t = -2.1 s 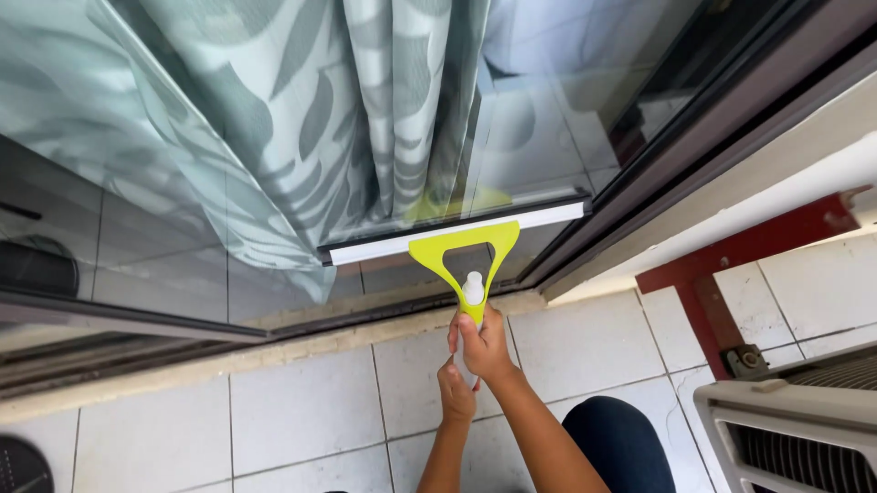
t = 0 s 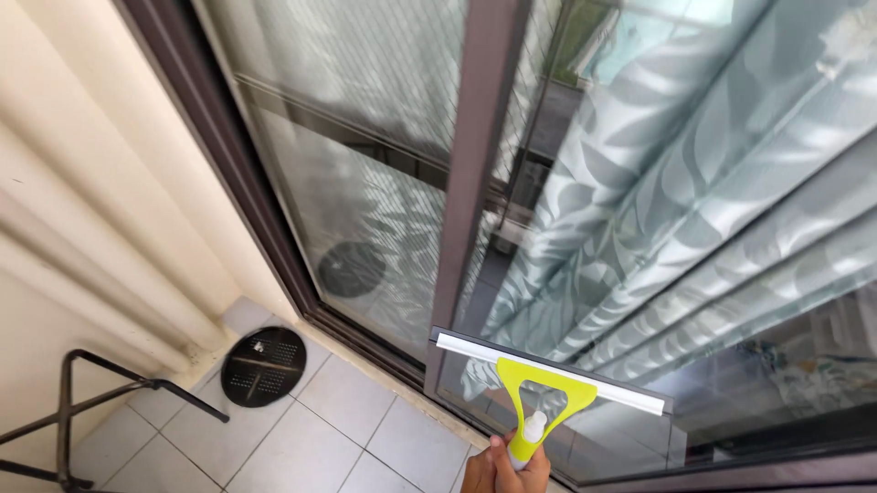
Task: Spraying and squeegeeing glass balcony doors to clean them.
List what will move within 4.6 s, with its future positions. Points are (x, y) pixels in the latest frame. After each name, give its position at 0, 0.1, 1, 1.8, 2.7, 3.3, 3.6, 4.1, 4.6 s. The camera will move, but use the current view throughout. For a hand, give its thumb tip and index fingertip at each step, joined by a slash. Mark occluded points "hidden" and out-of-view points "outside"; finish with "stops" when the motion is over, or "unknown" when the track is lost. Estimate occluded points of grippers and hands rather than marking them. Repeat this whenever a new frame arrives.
green and white spray squeegee: (525, 441) (511, 424) (396, 243) (373, 177) (339, 196) (328, 219) (324, 219) (324, 222) (394, 244)
right hand: (498, 439)/(508, 437) (477, 425)/(490, 416) (371, 257)/(403, 216) (359, 191)/(388, 157) (301, 191)/(360, 167) (307, 191)/(308, 184) (306, 191)/(307, 186) (306, 193)/(300, 188) (380, 209)/(379, 218)

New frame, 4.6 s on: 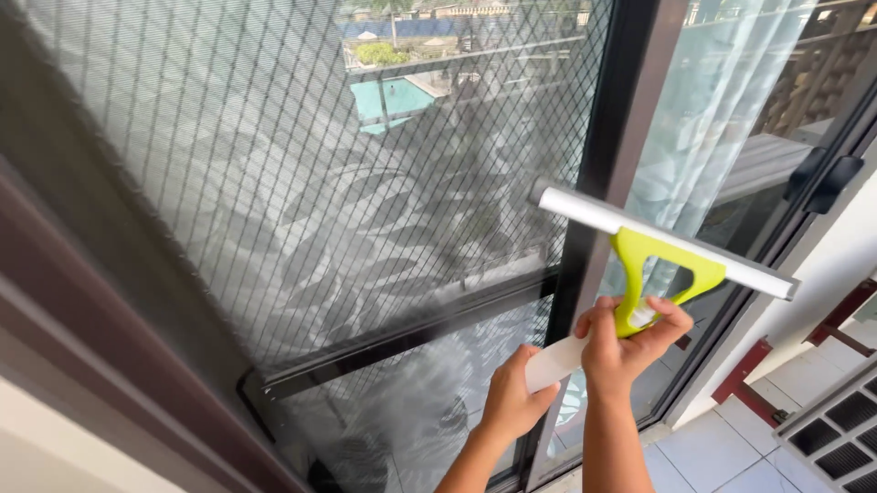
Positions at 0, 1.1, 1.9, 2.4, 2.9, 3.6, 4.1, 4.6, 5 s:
green and white spray squeegee: (626, 323) outside outside outside outside outside outside outside outside
left hand: (556, 388)/(542, 361) (358, 168)/(304, 131) (343, 107)/(279, 58) (381, 100)/(327, 50) (462, 105)/(426, 45) (458, 101)/(424, 65) (456, 103)/(422, 69) (451, 110)/(407, 57) (445, 110)/(395, 35)
right hand: (600, 305)/(648, 302) outside unknown

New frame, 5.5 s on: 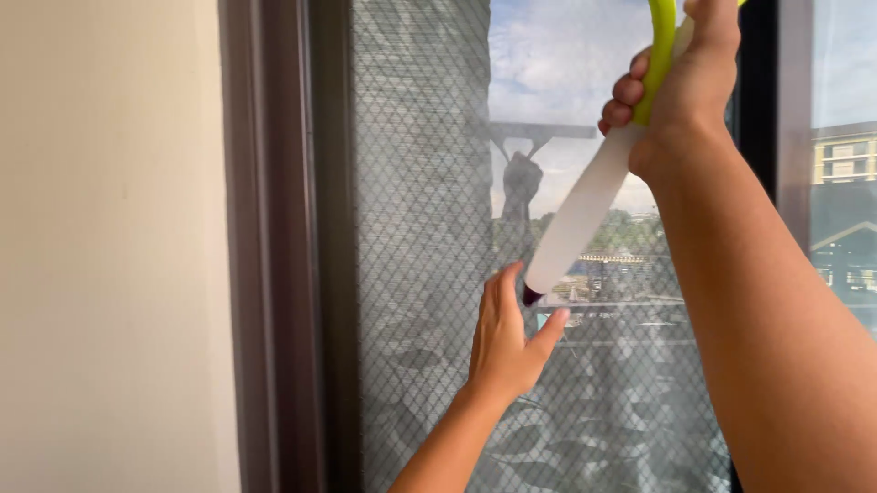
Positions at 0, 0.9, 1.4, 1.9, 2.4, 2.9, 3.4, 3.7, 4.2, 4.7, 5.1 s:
green and white spray squeegee: (654, 89) (568, 22) (662, 30) (616, 178) outside outside outside outside outside outside outside
left hand: (564, 317)/(520, 266) (473, 202)/(449, 190) (529, 195)/(497, 182) (519, 320)/(493, 288) outside outside outside outside outside outside outside
right hand: outside/(658, 69) outside outside/(698, 10) (683, 130)/(621, 168) outside outside outside outside outside outside outside

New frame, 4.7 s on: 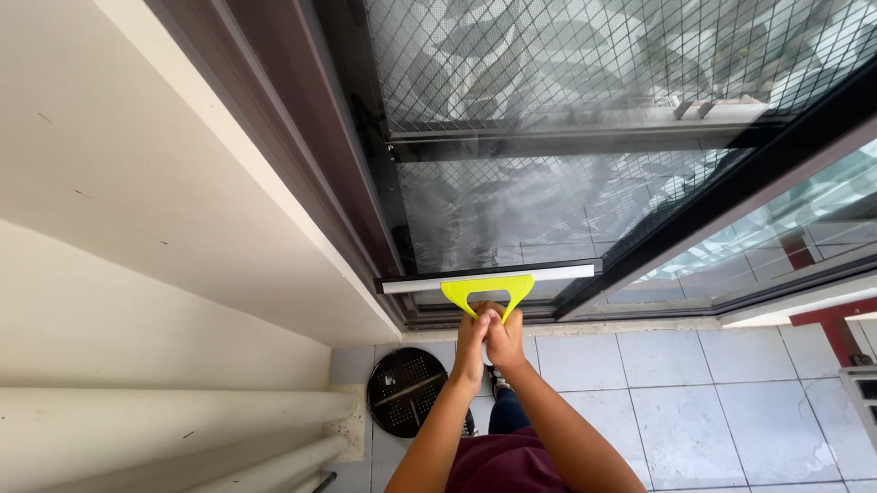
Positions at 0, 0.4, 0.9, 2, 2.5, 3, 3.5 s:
green and white spray squeegee: (489, 308) (564, 321) (671, 293) (673, 303) (664, 318) (670, 320) (695, 333)
left hand: (485, 315)/(492, 308) (565, 323)/(567, 320) (679, 292)/(666, 297) (675, 301)/(670, 304) (671, 318)/(660, 317) (677, 340)/(657, 324) (682, 384)/(663, 356)
right hand: (491, 309)/(479, 323) (563, 320)/(546, 333) (668, 291)/(651, 301) (675, 301)/(659, 313) (669, 319)/(650, 327) (678, 318)/(662, 329) (734, 303)/(697, 320)

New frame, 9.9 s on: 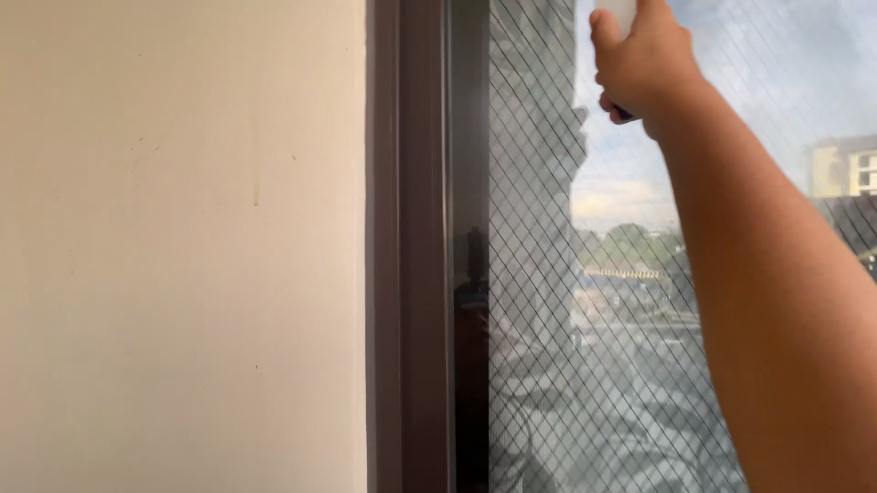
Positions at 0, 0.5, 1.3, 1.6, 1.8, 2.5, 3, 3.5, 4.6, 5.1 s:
green and white spray squeegee: (615, 11) (588, 36) (563, 40) (544, 87) (543, 117) (532, 258) (551, 402) outside outside outside
right hand: (595, 23)/(619, 6) (569, 108)/(618, 35) (544, 213)/(597, 132) (529, 258)/(583, 182) (529, 288)/(585, 217) (524, 447)/(580, 370) outside outside outside outside

